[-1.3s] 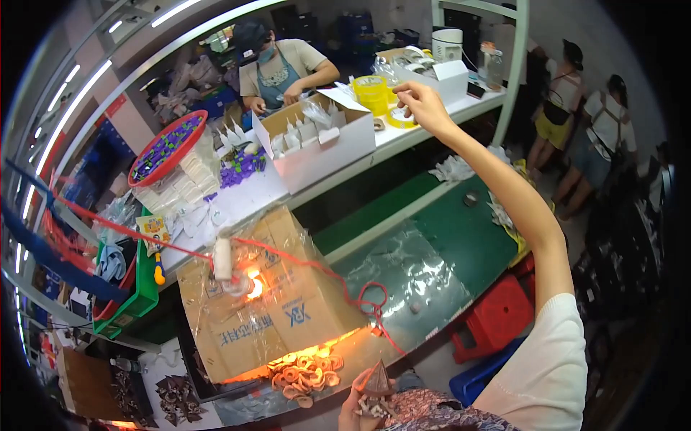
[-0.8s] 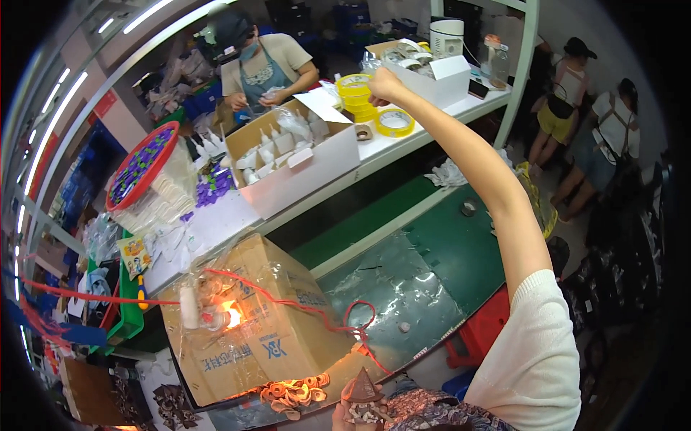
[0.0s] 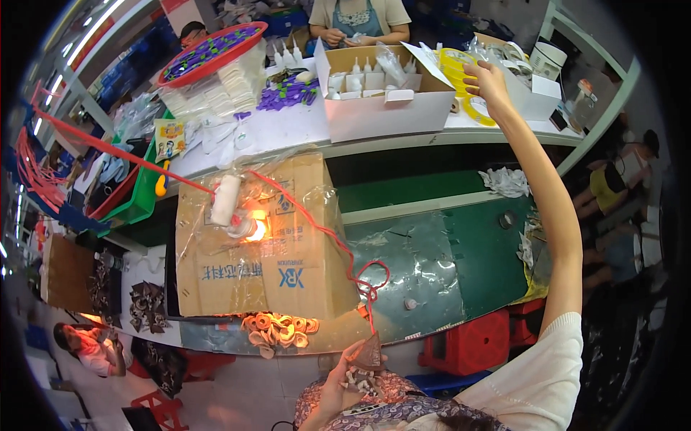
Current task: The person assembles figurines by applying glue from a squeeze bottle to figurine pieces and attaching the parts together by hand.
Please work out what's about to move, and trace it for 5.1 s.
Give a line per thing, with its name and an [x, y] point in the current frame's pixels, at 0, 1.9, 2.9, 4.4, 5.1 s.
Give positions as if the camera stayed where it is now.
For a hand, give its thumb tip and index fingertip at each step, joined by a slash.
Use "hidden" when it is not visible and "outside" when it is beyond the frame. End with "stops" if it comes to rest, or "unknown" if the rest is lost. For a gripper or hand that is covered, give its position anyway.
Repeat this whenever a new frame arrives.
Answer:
brown pyramid-headed figurine: [366, 369] hidden [188, 366] [147, 357] [171, 339]
white squeeze glue bottle: hidden [309, 56] [283, 33] [179, 406] [191, 376]
left hand: [339, 358]/[364, 341] [209, 356]/[230, 340] [166, 365]/[190, 348] [132, 350]/[145, 344] [157, 334]/[173, 327]
right hand: [464, 66]/[475, 63] [304, 47]/[319, 44] [268, 34]/[284, 26] [178, 411]/[176, 397] [184, 377]/[197, 372]

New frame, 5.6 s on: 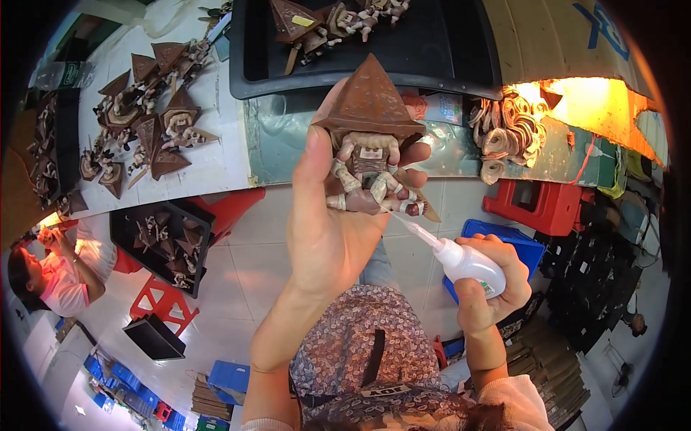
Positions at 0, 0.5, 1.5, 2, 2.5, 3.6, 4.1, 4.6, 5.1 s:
brown pyramid-headed figurine: [369, 140] [386, 140] [393, 131] [390, 135] [390, 135] [336, 156] [377, 175] [365, 182] [340, 183]
white squeeze glue bottle: [471, 269] [479, 271] [485, 266] [481, 270] [480, 273] [443, 138] [463, 130] [463, 130] [457, 122]
left hand: [287, 131]/[378, 99] [305, 125]/[390, 100] [311, 113]/[397, 92] [309, 116]/[394, 96] [309, 118]/[392, 95] [283, 156]/[331, 119] [314, 173]/[368, 141] [302, 187]/[349, 174] [298, 180]/[340, 162]
right hand: [443, 279]/[465, 240] [446, 283]/[479, 244] [450, 285]/[484, 246] [459, 298]/[484, 252] [461, 300]/[482, 252] [437, 149]/[465, 130] [394, 241]/[409, 212] [385, 241]/[396, 221] [443, 123]/[461, 130]

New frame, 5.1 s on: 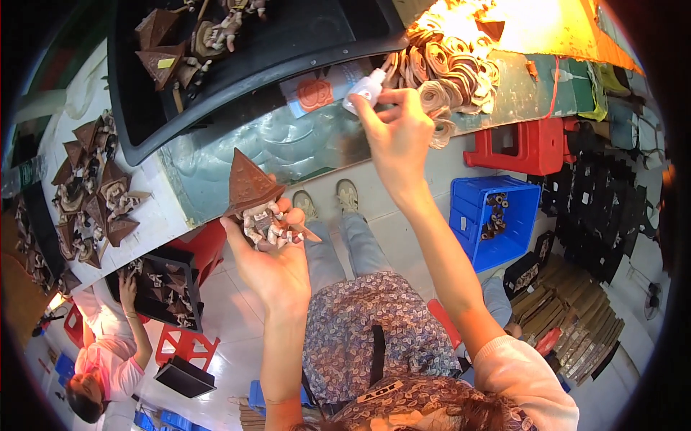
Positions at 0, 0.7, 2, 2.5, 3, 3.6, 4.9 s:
brown pyramid-headed figurine: [259, 205] [220, 205] [222, 244] [202, 255] [187, 275] [202, 266] [215, 278]
white squeeze glue bottle: [364, 93] [297, 126] [281, 133] stops
left hand: [216, 216]/[253, 183] [181, 229]/[207, 197] [207, 264]/[222, 229] [192, 276]/[194, 245] [185, 290]/[189, 262] [196, 285]/[197, 259] [212, 295]/[212, 272]
right hand: [356, 98]/[382, 97] [304, 138]/[310, 120] [260, 266]/[236, 265] [230, 274]/[214, 259] [211, 294]/[193, 293] unknown

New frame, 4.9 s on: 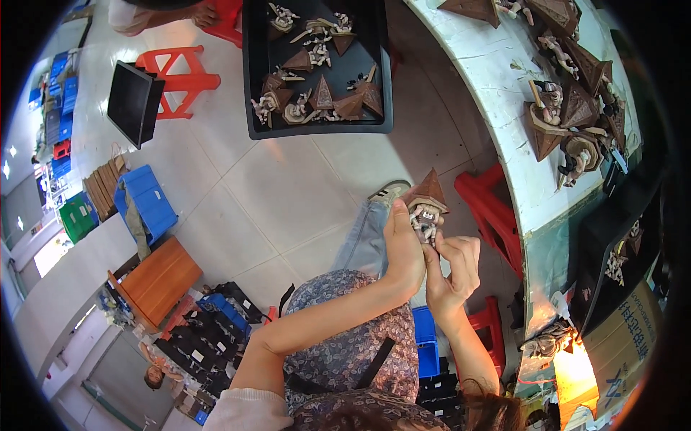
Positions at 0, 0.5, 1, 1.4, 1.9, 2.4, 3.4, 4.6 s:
brown pyramid-headed figurine: [425, 208] [425, 206] [409, 201] [406, 208] [408, 209] [420, 213] [517, 275] [545, 285]
left hand: [395, 201]/[423, 195] [393, 200]/[421, 197] [377, 195]/[406, 194] [375, 203]/[404, 205] [378, 202]/[404, 200] [384, 203]/[418, 212] [496, 245]/[512, 272] [543, 263]/[545, 256]

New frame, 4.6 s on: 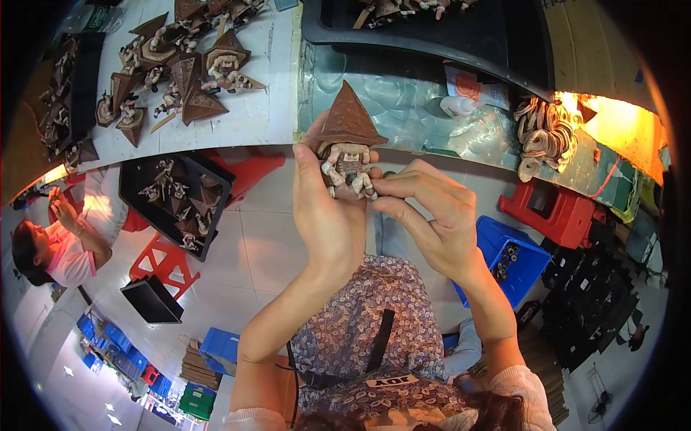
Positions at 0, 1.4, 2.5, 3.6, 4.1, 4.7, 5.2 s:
brown pyramid-headed figurine: [349, 143] [331, 151] [586, 344] [620, 211] [643, 172] hidden hidden
left hand: [293, 149]/[333, 123] [298, 147]/[334, 126] [469, 325]/[480, 304] [468, 328]/[469, 310] [455, 296]/[445, 280] [524, 267]/[515, 257] [515, 294]/[508, 294]
right hand: [379, 206]/[383, 185] [383, 196]/[379, 177] [559, 299]/[551, 286] [594, 187]/[596, 190] [622, 145]/[619, 147] [630, 121]/[628, 115] [587, 234]/[590, 221]

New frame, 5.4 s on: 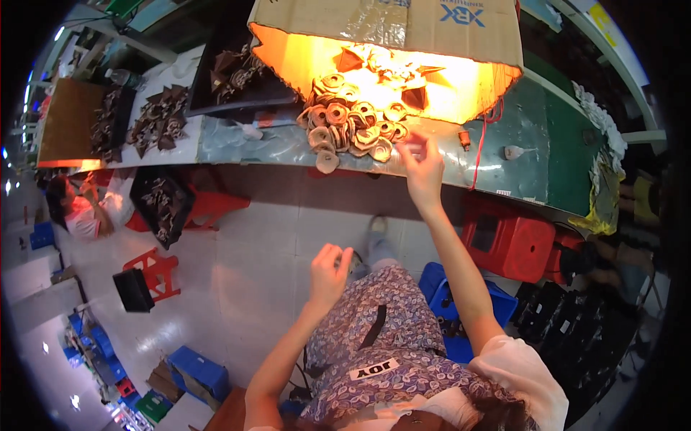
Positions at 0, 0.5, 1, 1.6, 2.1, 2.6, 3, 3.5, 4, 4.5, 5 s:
brown pyramid-headed figurine: [413, 95] [433, 99] [377, 153] [342, 147] [388, 144] [393, 137] [384, 125] [379, 115] [384, 114] stops
white squeeze glue bottle: [514, 152] [514, 152] [514, 152] [514, 152] [517, 168] [446, 196] [433, 189] [422, 197] [424, 192] [425, 195] [424, 188]
left hand: [351, 253]/[345, 261] [368, 162]/[367, 164] [372, 106]/[399, 139] [330, 117]/[358, 130] [370, 112]/[396, 118] [383, 108]/[410, 122] [382, 113]/[394, 97] [366, 104]/[386, 80] [372, 102]/[392, 79] [373, 105]/[391, 78] [375, 106]/[390, 77]
right hand: [400, 144]/[412, 133] [418, 99]/[440, 96] [390, 172]/[387, 132] [502, 169]/[527, 187] [518, 165]/[518, 159] [449, 203]/[441, 190] [425, 200]/[429, 187] [400, 212]/[421, 195] [406, 209]/[426, 191] [402, 215]/[427, 190] [402, 210]/[429, 186]

